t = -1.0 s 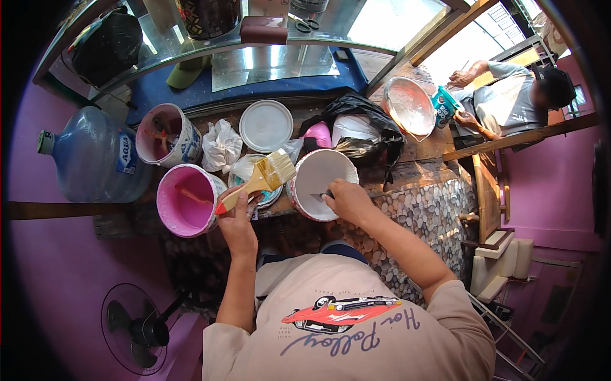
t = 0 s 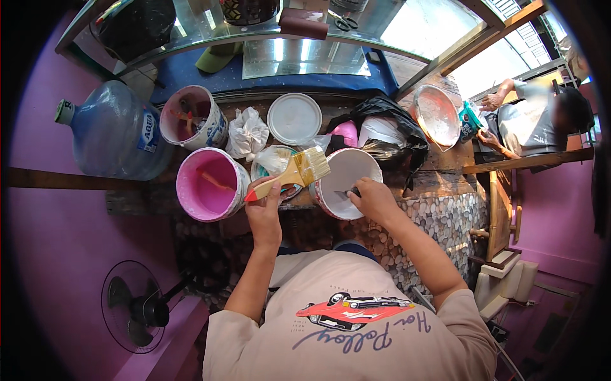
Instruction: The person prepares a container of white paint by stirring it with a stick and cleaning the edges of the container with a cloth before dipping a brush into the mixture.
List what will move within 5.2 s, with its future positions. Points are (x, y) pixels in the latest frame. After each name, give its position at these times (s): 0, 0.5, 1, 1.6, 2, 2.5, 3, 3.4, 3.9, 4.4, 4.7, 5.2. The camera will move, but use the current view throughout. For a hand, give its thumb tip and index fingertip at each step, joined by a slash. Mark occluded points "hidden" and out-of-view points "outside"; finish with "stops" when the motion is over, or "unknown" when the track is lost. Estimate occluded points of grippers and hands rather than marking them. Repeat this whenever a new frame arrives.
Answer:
metal putty knife with black handle: (352, 191) (355, 188) (362, 181) (360, 181) (351, 185) (350, 190) (358, 183) (344, 190) (344, 190) (359, 176) (351, 194) (355, 170)
right hand: (352, 192)/(358, 189) (356, 190)/(362, 186) (365, 185)/(372, 180) (362, 182)/(369, 177) (349, 192)/(355, 186) (354, 189)/(358, 183) (360, 184)/(366, 180) (347, 194)/(353, 190) (347, 192)/(354, 186) (358, 182)/(365, 179) (349, 198)/(358, 194) (351, 175)/(357, 170)

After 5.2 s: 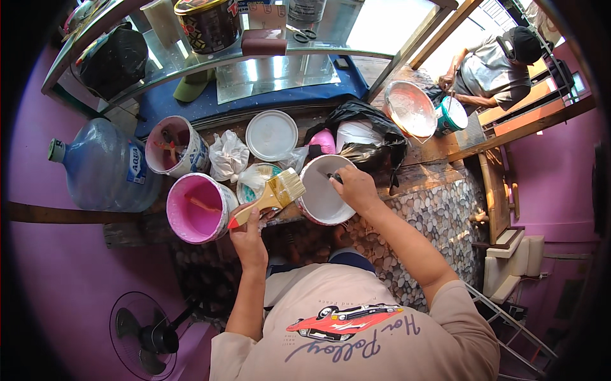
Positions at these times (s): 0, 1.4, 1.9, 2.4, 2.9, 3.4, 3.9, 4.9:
wooden paintbrush with red-tipped handle: (268, 198) (270, 195) (270, 194) (267, 197) (269, 197) (265, 203) (266, 209) (398, 198)
metal putty knife with black handle: (334, 176) (344, 186) (354, 179) (356, 181) (358, 186) (363, 145) (298, 123) (293, 127)
left hand: (255, 209)/(251, 205) (256, 206)/(252, 200) (255, 206)/(251, 200) (254, 207)/(251, 201) (256, 209)/(251, 204) (252, 215)/(247, 209) (255, 226)/(250, 218) (274, 183)/(306, 178)
right hand: (331, 182)/(337, 176) (346, 186)/(352, 180) (373, 174)/(375, 179) (375, 178)/(377, 181) (386, 181)/(384, 188) (390, 137)/(389, 145) (310, 117)/(312, 120) (395, 199)/(402, 190)

